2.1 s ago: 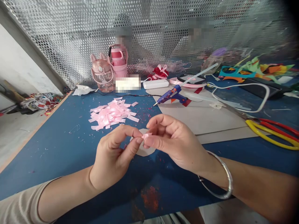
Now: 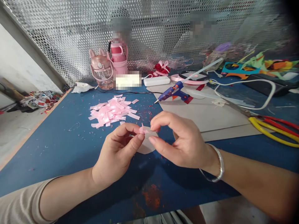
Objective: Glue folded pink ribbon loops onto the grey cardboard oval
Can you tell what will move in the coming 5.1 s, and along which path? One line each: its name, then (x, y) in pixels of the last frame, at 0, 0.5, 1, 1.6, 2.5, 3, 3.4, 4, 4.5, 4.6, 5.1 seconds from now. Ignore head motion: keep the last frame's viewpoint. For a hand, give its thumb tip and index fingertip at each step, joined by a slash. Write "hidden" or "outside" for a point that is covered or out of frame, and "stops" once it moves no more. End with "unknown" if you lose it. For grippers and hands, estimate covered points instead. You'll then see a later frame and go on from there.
pink ribbon strip: (142, 129) (143, 133) (143, 131) (144, 133) (146, 129) (144, 132) (144, 133) (144, 132) (143, 134) stops
left hand: (146, 135)/(144, 135) (148, 137)/(148, 134) (150, 138)/(153, 136) (149, 136)/(151, 136) (147, 132)/(147, 133) (144, 134)/(144, 136) (146, 133)/(148, 137) (148, 130)/(146, 136) (148, 131)/(145, 138) (145, 129)/(143, 137) (145, 130)/(141, 136)
right hand: (152, 135)/(154, 133) (146, 133)/(146, 137) (146, 132)/(147, 136) (146, 136)/(149, 133) (148, 134)/(148, 137) (147, 134)/(147, 136) (151, 134)/(146, 137) (150, 134)/(147, 134) (145, 136)/(144, 137) (148, 135)/(142, 135) (144, 133)/(144, 138)

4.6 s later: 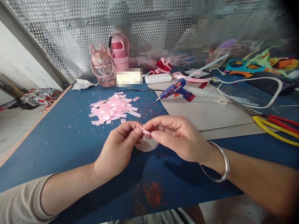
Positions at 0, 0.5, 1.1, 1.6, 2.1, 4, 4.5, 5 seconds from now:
pink ribbon strip: (145, 131) (145, 133) (146, 130) (147, 130) (148, 133) hidden (134, 116) (138, 131)
left hand: (147, 127)/(145, 135) (147, 128)/(143, 133) (146, 127)/(153, 131) (146, 127)/(145, 136) (148, 130)/(146, 136) unknown
right hand: (150, 133)/(144, 133) (146, 131)/(145, 135) (146, 125)/(149, 132) (149, 128)/(153, 133) (145, 133)/(149, 134) (144, 119)/(145, 121) (140, 116)/(141, 123) (180, 99)/(179, 93)

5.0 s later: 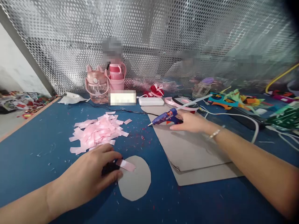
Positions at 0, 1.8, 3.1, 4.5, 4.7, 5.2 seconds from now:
pink ribbon strip: (126, 165) (140, 151) (140, 151) (139, 146) (143, 148) (139, 179)
blue hot glue gun: (166, 117) (167, 142) (170, 137) (175, 120) stops
left hand: (121, 169)/(123, 163) (128, 146)/(137, 151) (128, 147)/(136, 151) (131, 141)/(131, 144) (135, 143)/(133, 148) (123, 149)/(117, 169)
right hand: (171, 127)/(171, 120) (163, 155)/(164, 151) (173, 142)/(167, 138) (190, 118)/(193, 112) (189, 129)/(194, 123) (155, 182)/(152, 196)

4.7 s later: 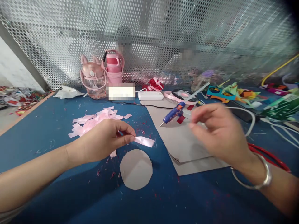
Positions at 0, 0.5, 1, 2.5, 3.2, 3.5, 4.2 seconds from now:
pink ribbon strip: (144, 141) (143, 172) (135, 172) (138, 190) (148, 175) (146, 177) (145, 183)
left hand: (136, 137)/(134, 142) (126, 144)/(120, 163) (134, 161)/(129, 187) (128, 168)/(145, 195) (143, 186)/(147, 188) (140, 182)/(145, 185) (139, 181)/(144, 188)
right hand: (189, 122)/(195, 116) (159, 174)/(158, 187) (146, 177)/(140, 186) (140, 188)/(141, 196) (143, 186)/(149, 196) (139, 190)/(147, 200) (147, 192)/(143, 201)

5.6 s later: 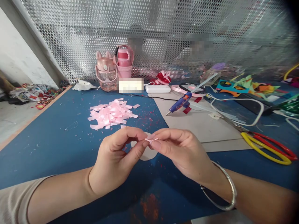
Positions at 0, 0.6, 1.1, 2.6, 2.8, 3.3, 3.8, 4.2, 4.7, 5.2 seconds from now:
pink ribbon strip: (150, 141) (153, 141) (153, 143) (154, 136) (151, 135) (152, 138) (150, 141) (152, 142) (150, 142) (154, 149)
left hand: (145, 143)/(147, 140) (150, 145)/(153, 148) (157, 143)/(153, 140) (154, 139)/(152, 140) (155, 140)/(152, 131) (157, 141)/(153, 143) (150, 141)/(148, 143) (149, 145)/(149, 144) (150, 146)/(150, 150) (153, 144)/(152, 153)
right hand: (150, 143)/(148, 144) (157, 144)/(154, 153) (153, 146)/(153, 144) (155, 138)/(157, 145) (154, 137)/(154, 142) (161, 142)/(157, 141) (153, 144)/(152, 145) (152, 145)/(151, 148) (153, 145)/(152, 148) (153, 145)/(150, 146)

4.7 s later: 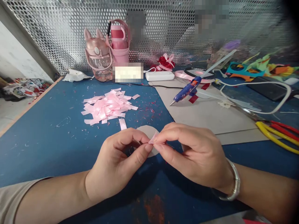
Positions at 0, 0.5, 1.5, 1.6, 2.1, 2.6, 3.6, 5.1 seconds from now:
pink ribbon strip: (154, 139) (158, 148) (156, 143) (156, 145) (156, 141) (152, 139) (153, 135) (150, 133)
left hand: (153, 144)/(154, 149) (157, 142)/(156, 152) (150, 144)/(152, 147) (150, 144)/(152, 149) (155, 145)/(154, 144) (152, 142)/(156, 148) (153, 138)/(152, 143) (151, 133)/(148, 143)
right hand: (157, 143)/(157, 148) (157, 143)/(153, 144) (154, 139)/(158, 147) (155, 141)/(158, 149) (153, 140)/(153, 144) (157, 137)/(157, 122) (161, 137)/(153, 133) (174, 132)/(158, 111)

